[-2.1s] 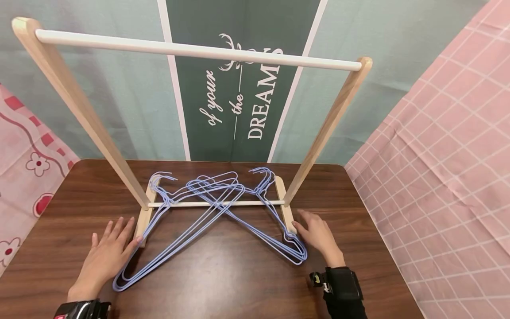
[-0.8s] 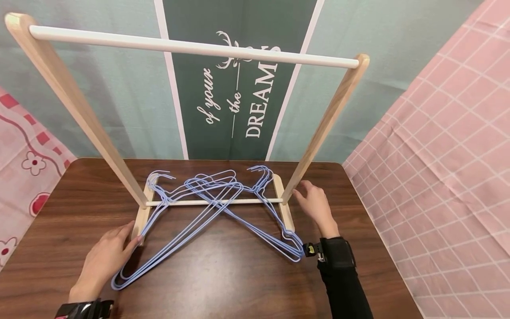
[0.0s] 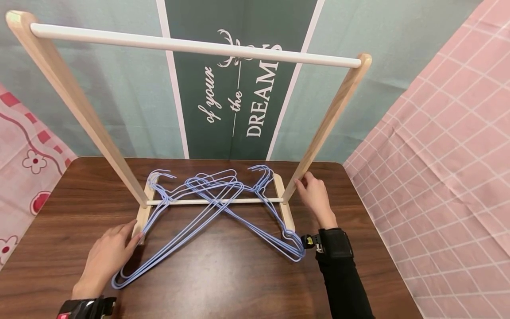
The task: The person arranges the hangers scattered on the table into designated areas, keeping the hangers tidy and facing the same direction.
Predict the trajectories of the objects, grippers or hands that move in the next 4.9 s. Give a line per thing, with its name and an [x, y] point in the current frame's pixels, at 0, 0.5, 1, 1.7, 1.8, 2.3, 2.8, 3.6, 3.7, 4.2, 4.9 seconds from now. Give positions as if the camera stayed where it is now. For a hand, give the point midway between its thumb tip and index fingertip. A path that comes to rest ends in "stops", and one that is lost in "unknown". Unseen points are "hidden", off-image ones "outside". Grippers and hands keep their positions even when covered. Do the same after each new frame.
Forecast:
left hand: [140, 230] [145, 228] [148, 228] [156, 223] stops

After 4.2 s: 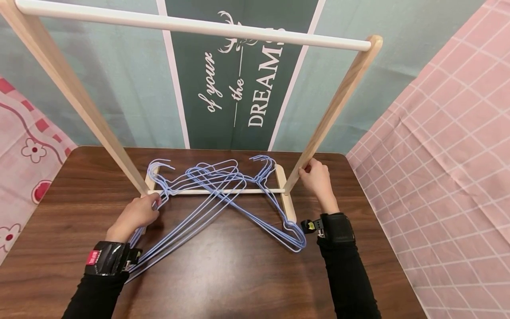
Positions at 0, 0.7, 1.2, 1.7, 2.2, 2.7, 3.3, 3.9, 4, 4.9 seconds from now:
light blue wire hanger: [175, 205] [173, 204] [172, 204] [169, 202] [161, 196] [157, 190] [149, 178] [143, 174] [141, 172] [101, 140]
left hand: [158, 212] [156, 210] [154, 211] [148, 205] [141, 197] [134, 190] [122, 175] [113, 169] [109, 167] [51, 134]

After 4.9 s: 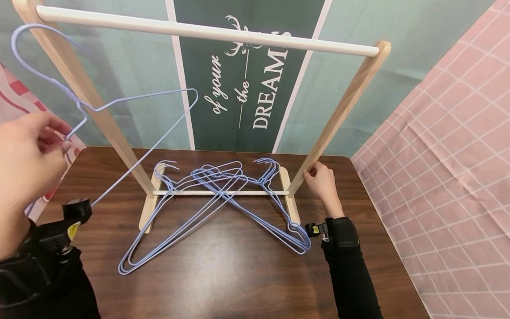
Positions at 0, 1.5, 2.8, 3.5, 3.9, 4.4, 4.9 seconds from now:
light blue wire hanger: [110, 140] [87, 114] [95, 124] [103, 122] stops
left hand: [63, 133] [42, 103] [59, 111] [53, 107] [82, 116] [125, 140] [155, 162]

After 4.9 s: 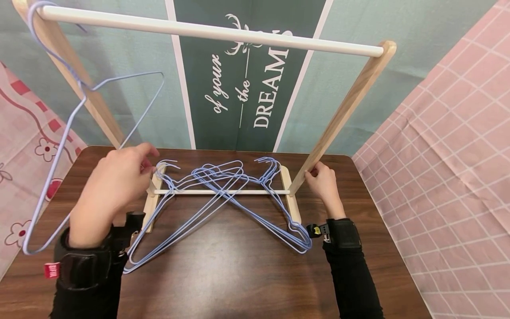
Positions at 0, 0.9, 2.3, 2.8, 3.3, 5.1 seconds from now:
left hand: [156, 162] [167, 190] [167, 201] stops

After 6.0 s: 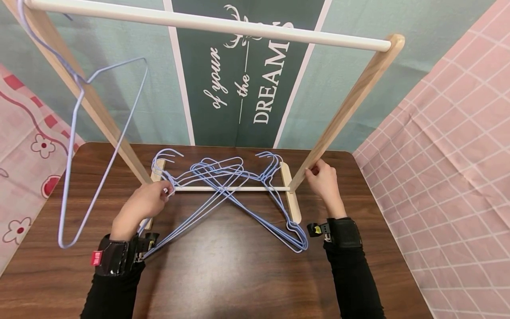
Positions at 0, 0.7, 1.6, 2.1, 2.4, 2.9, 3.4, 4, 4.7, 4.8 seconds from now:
light blue wire hanger: [182, 204] [179, 193] [171, 182] [161, 176] [157, 168] [148, 154] [147, 149] [138, 131] [127, 108] [128, 107]
left hand: [170, 197] [169, 188] [157, 177] [143, 170] [136, 161] [124, 144] [120, 136] [106, 116] [93, 95] [92, 94]

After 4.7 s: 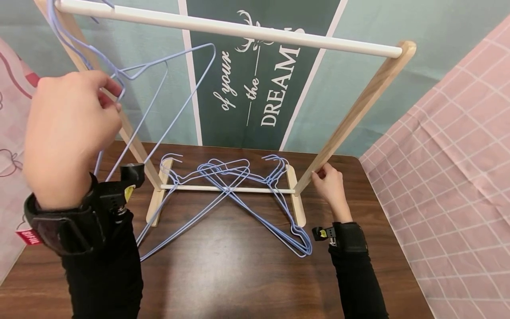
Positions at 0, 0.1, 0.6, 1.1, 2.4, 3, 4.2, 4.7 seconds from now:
light blue wire hanger: [142, 110] [142, 108] [144, 111] [145, 115] [134, 117] stops
left hand: [110, 97] [109, 96] [113, 95] [117, 99] [115, 94] [106, 91] [167, 129] [177, 149]

